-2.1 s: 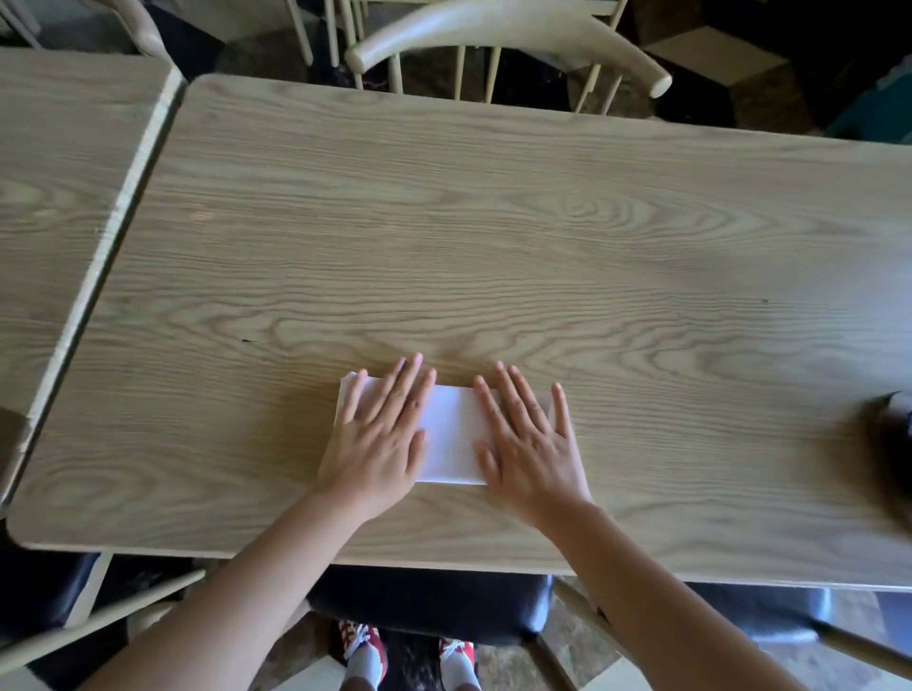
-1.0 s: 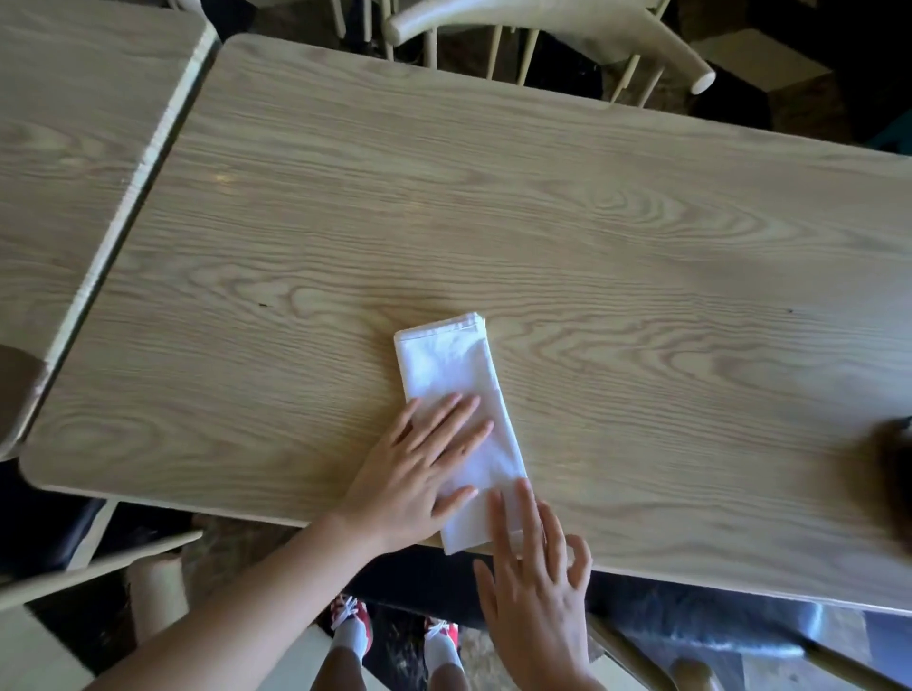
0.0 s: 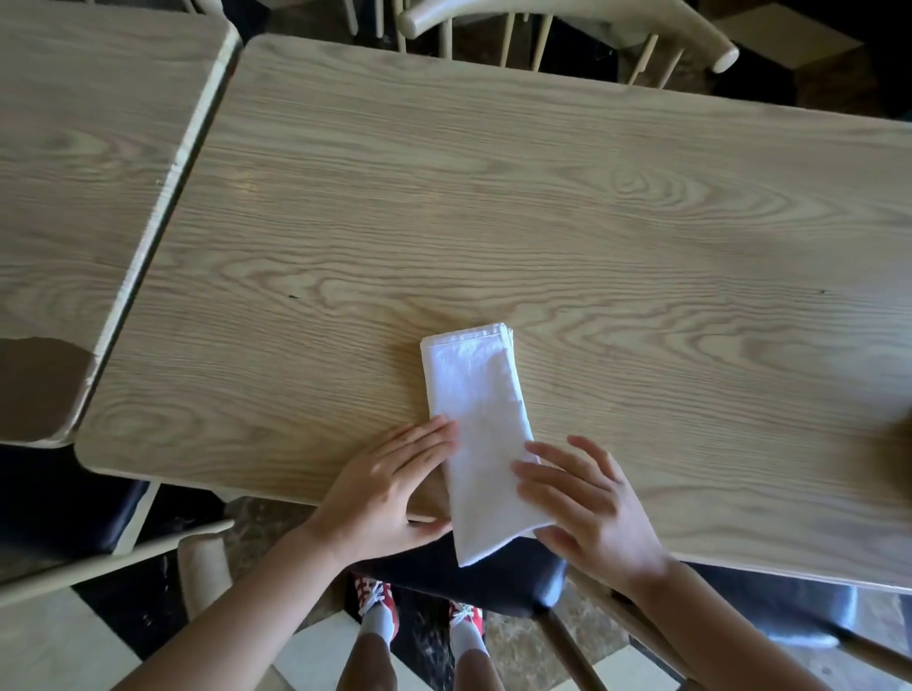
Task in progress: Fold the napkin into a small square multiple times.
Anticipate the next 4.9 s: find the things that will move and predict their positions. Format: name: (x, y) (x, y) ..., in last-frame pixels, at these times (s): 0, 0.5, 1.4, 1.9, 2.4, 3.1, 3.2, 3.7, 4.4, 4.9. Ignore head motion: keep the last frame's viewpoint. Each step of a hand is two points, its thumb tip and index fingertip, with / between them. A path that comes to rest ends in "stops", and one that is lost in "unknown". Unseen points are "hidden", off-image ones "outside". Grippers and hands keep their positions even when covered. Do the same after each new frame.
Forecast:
white cloth napkin: (480, 439) (481, 440) (484, 388) (479, 393) (478, 393) (471, 397) (470, 398) (475, 430) (488, 421) (740, 542)
left hand: (453, 504)/(455, 441) (437, 455)/(455, 432) (432, 388)/(427, 420) (443, 389)/(422, 339) (477, 399)/(466, 345) (443, 409)/(449, 355) (439, 412)/(436, 361) (443, 432)/(425, 430) (474, 484)/(457, 412) outside/(661, 512)
right hand: (528, 497)/(521, 479) (524, 443)/(513, 436) (513, 395)/(516, 417) (514, 389)/(549, 359) (490, 387)/(491, 339) (502, 400)/(503, 345) (500, 406)/(506, 353) (500, 426)/(532, 410) (526, 428)/(530, 415) (840, 547)/(814, 506)

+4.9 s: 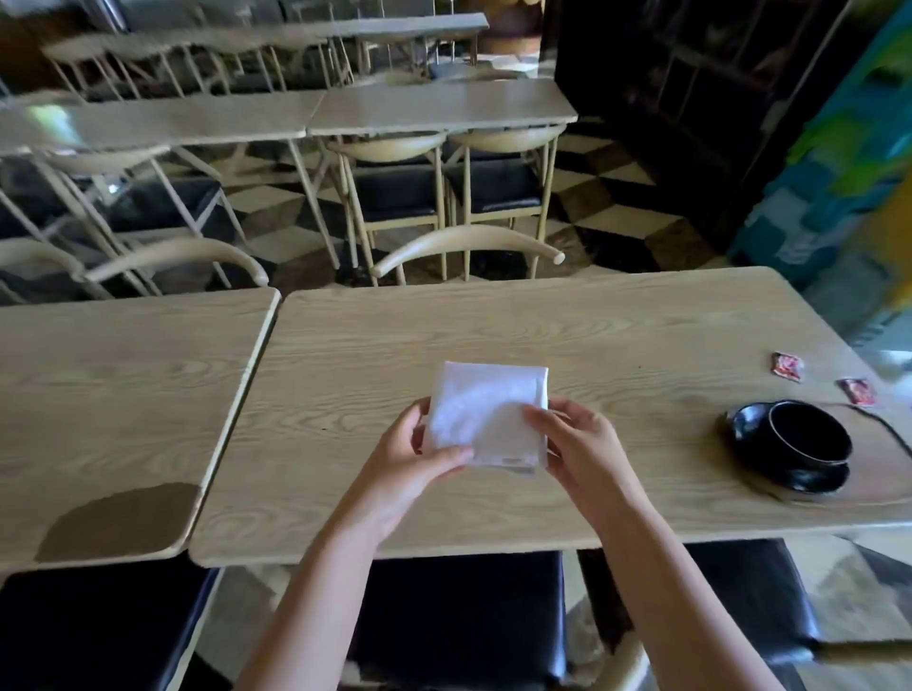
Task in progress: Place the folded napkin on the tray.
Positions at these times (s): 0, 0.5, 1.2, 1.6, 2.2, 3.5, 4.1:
white cloth napkin: (489, 415) (628, 573) outside outside outside (865, 433) (857, 429)
left hand: (478, 460)/(465, 410) (547, 562)/(557, 544) outside outside outside outside/(878, 450) outside/(873, 450)
right hand: (522, 414)/(520, 409) (704, 575)/(671, 556) outside outside outside (900, 441)/(868, 415) (890, 435)/(859, 410)

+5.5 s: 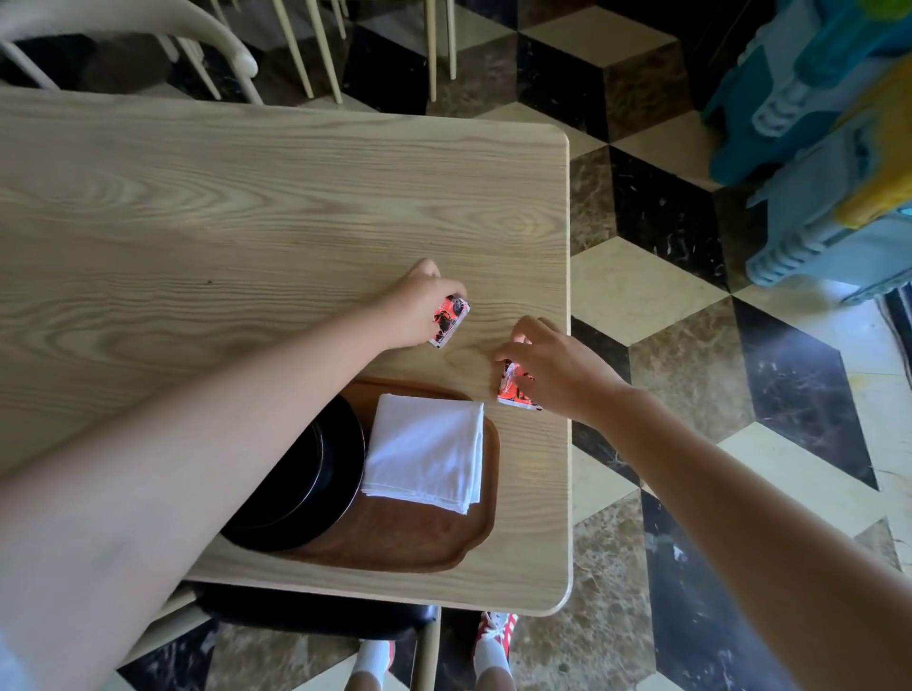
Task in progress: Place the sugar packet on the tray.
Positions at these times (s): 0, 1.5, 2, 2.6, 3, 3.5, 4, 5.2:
red and black sugar packet: (447, 319) (379, 589) (395, 548) (393, 539) (407, 539) (406, 540) (409, 535) (404, 543)
red and black sugar packet: (520, 385) (410, 593) (404, 548) (411, 535) (412, 538) (410, 539) (414, 534) (406, 543)
left hand: (430, 317)/(462, 292) (387, 591)/(395, 578) (375, 553)/(380, 538) (391, 549)/(382, 523) (384, 547)/(379, 532) (380, 549)/(376, 531) (386, 537)/(378, 526) (375, 571)/(372, 540)
right hand: (524, 374)/(497, 360) (414, 586)/(421, 566) (429, 544)/(424, 532) (433, 531)/(446, 531) (441, 539)/(443, 538) (438, 546)/(440, 546) (443, 539)/(445, 543) (451, 539)/(459, 535)

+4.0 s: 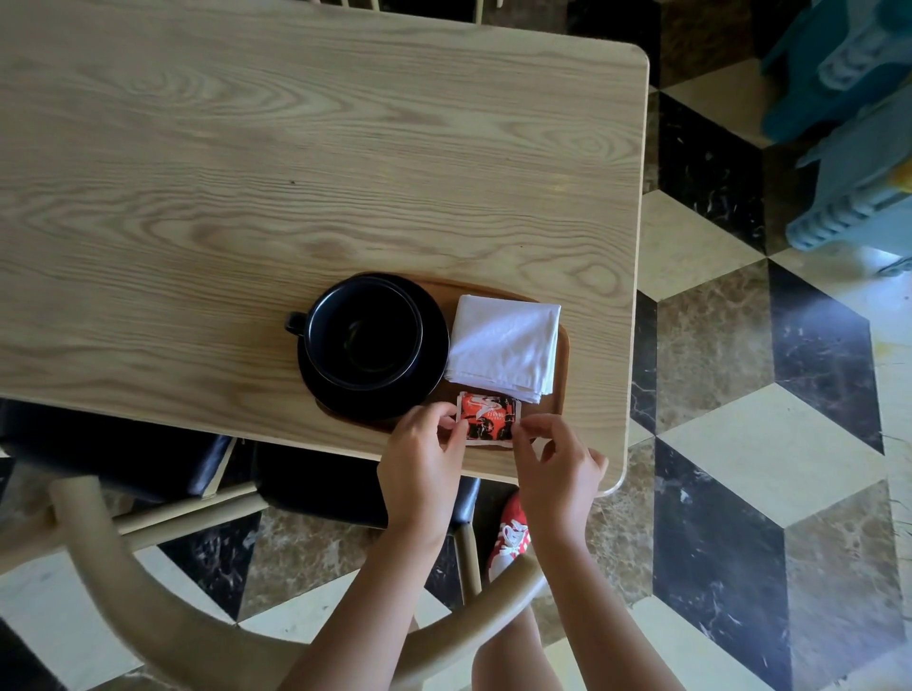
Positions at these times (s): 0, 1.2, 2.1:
left hand: (464, 420)/(455, 410) (460, 440)/(455, 418) (506, 498)/(513, 429)
right hand: (515, 425)/(517, 427) (527, 420)/(535, 417) (506, 399)/(512, 351)

